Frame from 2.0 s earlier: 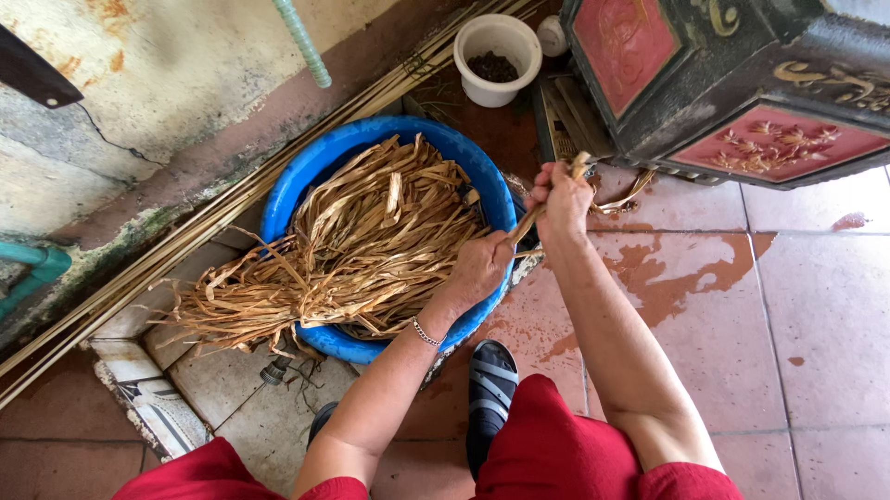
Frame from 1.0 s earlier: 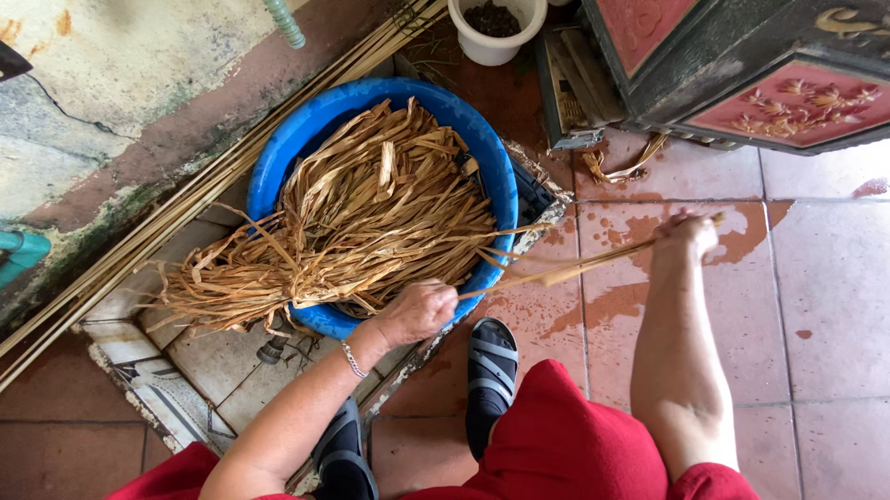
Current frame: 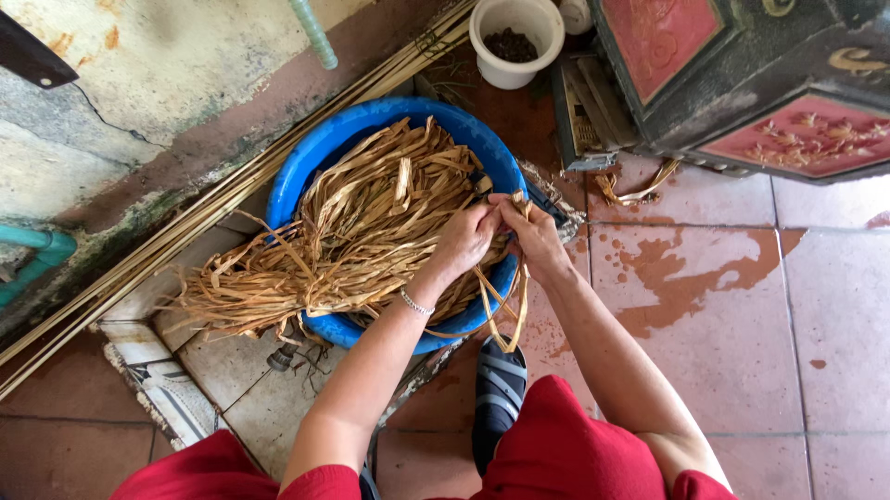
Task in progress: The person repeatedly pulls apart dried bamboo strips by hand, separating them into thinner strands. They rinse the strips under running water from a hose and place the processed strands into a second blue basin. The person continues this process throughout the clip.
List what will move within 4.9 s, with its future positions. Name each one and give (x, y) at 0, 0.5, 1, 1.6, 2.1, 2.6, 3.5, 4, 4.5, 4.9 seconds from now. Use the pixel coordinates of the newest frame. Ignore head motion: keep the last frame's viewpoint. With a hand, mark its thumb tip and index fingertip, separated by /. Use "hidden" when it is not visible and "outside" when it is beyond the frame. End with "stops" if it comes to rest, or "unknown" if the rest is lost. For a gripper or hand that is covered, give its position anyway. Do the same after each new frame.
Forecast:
small bunch of dried strips: (512, 257) (561, 234) (592, 252) (634, 228) (573, 225) (511, 256) (552, 254) (598, 251) (625, 244) (634, 253)
left hand: (498, 214)/(497, 222) (534, 266)/(524, 272) (480, 316)/(471, 321) (393, 285)/(399, 281) (426, 232)/(424, 235) (428, 221)/(425, 220) (548, 223)/(540, 241) (567, 297)/(572, 270) (510, 318)/(499, 322) (446, 327)/(437, 331)
right hand: (504, 205)/(493, 205) (589, 192)/(572, 199) (682, 210)/(678, 209) (722, 194)/(699, 197) (585, 163)/(595, 167) (502, 199)/(493, 213) (567, 192)/(545, 202) (689, 198)/(667, 202) (719, 204)/(710, 207) (757, 215)/(746, 219)

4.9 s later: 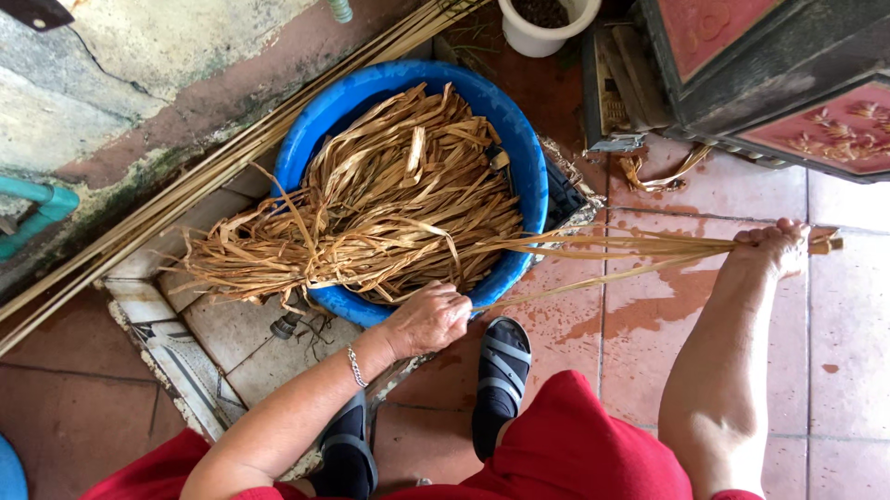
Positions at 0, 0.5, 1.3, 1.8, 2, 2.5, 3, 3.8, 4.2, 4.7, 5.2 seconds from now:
small bunch of dried strips: (667, 247) (665, 235) (577, 250) (574, 250) (584, 245) (657, 247) (670, 223) (521, 240) (538, 268) (543, 251) (590, 234)
left hand: (463, 316)/(453, 319) (406, 260)/(409, 253) (472, 212)/(475, 217) (562, 202)/(575, 195) (594, 216)/(578, 234) (475, 289)/(468, 292) (419, 223)/(425, 201) (465, 240)/(464, 236) (514, 227)/(520, 216) (548, 217)/(545, 234) (527, 271)/(519, 274)
right hand: (814, 215)/(801, 218) (834, 188)/(800, 196) (574, 180)/(560, 185) (584, 176)/(569, 188) (627, 158)/(602, 184) (763, 204)/(733, 208) (824, 152)/(796, 168) (552, 164)/(532, 160) (531, 199)/(529, 196) (578, 173)/(553, 190) (661, 177)/(652, 183)

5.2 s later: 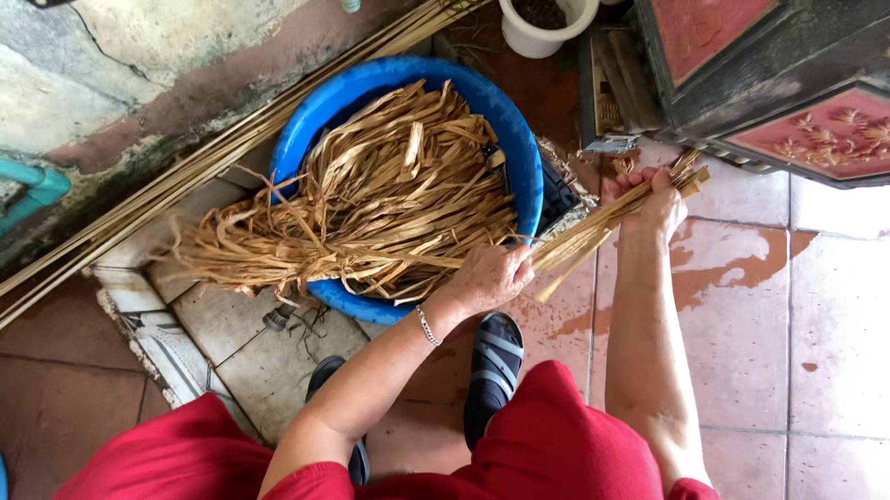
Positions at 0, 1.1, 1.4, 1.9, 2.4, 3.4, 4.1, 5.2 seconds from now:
small bunch of dried strips: (591, 226) (649, 221) (567, 244) (546, 246) (520, 249) (641, 241) (681, 240) (543, 246)
left hand: (530, 260)/(522, 263) (431, 224)/(431, 221) (442, 197)/(439, 198) (492, 237)/(496, 220) (530, 198)/(531, 199) (496, 293)/(488, 293) (411, 263)/(406, 269) (527, 200)/(532, 197)
right hand: (660, 174)/(651, 179) (719, 170)/(736, 143) (580, 165)/(570, 173) (561, 174)/(562, 171) (544, 176)/(529, 176) (735, 207)/(724, 210) (836, 187)/(817, 197) (538, 174)/(530, 179)

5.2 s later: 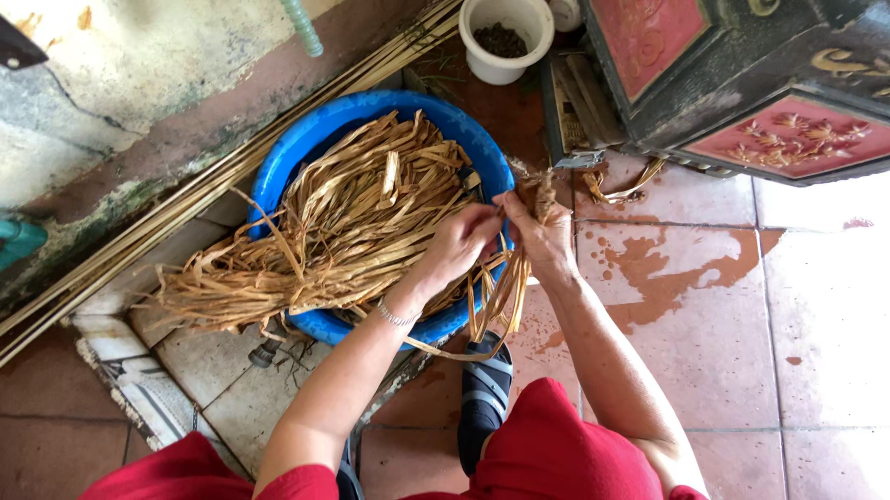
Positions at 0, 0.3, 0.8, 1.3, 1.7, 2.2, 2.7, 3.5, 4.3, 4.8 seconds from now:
small bunch of dried strips: (517, 264) (512, 275) (568, 256) (668, 261) (674, 253) (644, 260) (545, 271) (522, 243) (560, 221) (590, 229)
left hand: (498, 220)/(503, 217) (503, 220)/(501, 227) (506, 285)/(499, 290) (395, 311)/(385, 321) (400, 330)/(402, 334) (413, 258)/(411, 253) (425, 235)/(429, 234) (498, 222)/(493, 228) (494, 274)/(493, 267) (466, 303)/(458, 308)
right hand: (505, 196)/(498, 201) (508, 198)/(504, 206) (600, 186)/(599, 189) (765, 220)/(751, 219) (787, 209)/(769, 208) (676, 178)/(684, 177) (528, 185)/(518, 195) (495, 186)/(481, 190) (566, 153)/(554, 157) (668, 172)/(659, 171)

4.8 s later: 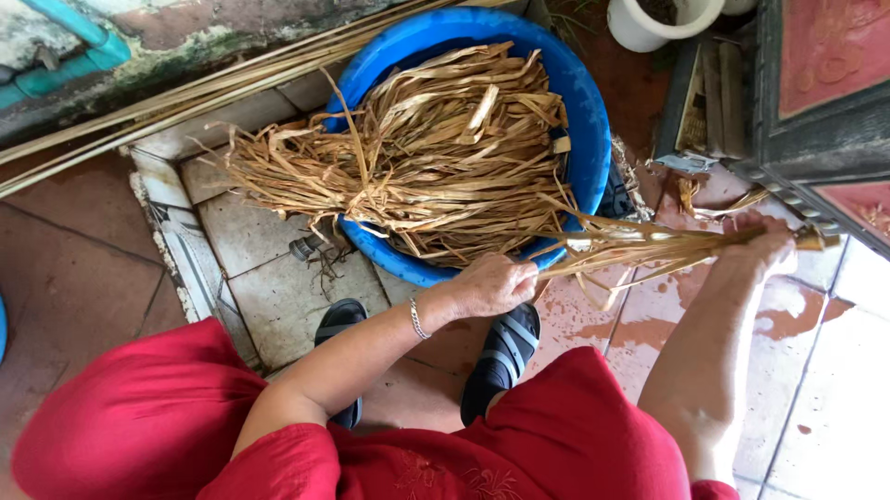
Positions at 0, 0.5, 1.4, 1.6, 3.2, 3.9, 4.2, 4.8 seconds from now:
small bunch of dried strips: (654, 247) (696, 189) (545, 126) (545, 126) (510, 116) (459, 62) stops
large tied bundle of dried strips: (420, 160) (420, 160) (416, 117) (427, 106) (425, 69) stops
left hand: (532, 283)/(521, 285) (405, 233)/(417, 214) (406, 142)/(442, 121) (418, 135)/(446, 114) unknown
right hand: (783, 221)/(774, 217) outside/(850, 146) (483, 175)/(474, 153) (490, 145)/(478, 134) (497, 50)/(494, 66) outside outside outside

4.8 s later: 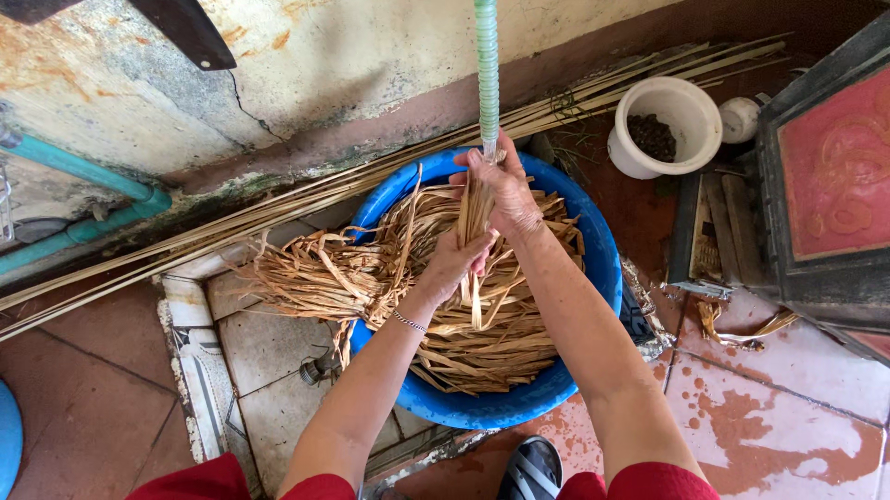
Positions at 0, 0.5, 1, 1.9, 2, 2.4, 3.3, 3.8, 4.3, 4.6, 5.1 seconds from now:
small bunch of dried strips: (474, 222) (478, 233) (459, 196) (476, 198) (478, 200) (449, 211) (454, 204) (430, 207) (423, 199) (480, 199) (483, 227)
left hand: (495, 237)/(497, 233) (499, 231)/(494, 238) (453, 141)/(466, 161) (495, 236)/(495, 197) (493, 235)/(491, 204) (468, 216)/(466, 204) (466, 193)/(476, 201) (433, 171)/(432, 191) (422, 174)/(421, 190) (481, 215)/(476, 212) (502, 246)/(495, 234)
right hand: (474, 154)/(480, 130) (471, 149)/(476, 183) (452, 204)/(460, 172) (480, 212)/(471, 194) (478, 219)/(471, 199) (487, 223)/(493, 218) (472, 170)/(474, 182) (497, 223)/(503, 217) (524, 276)/(532, 234) (462, 204)/(502, 148) (475, 144)/(471, 164)

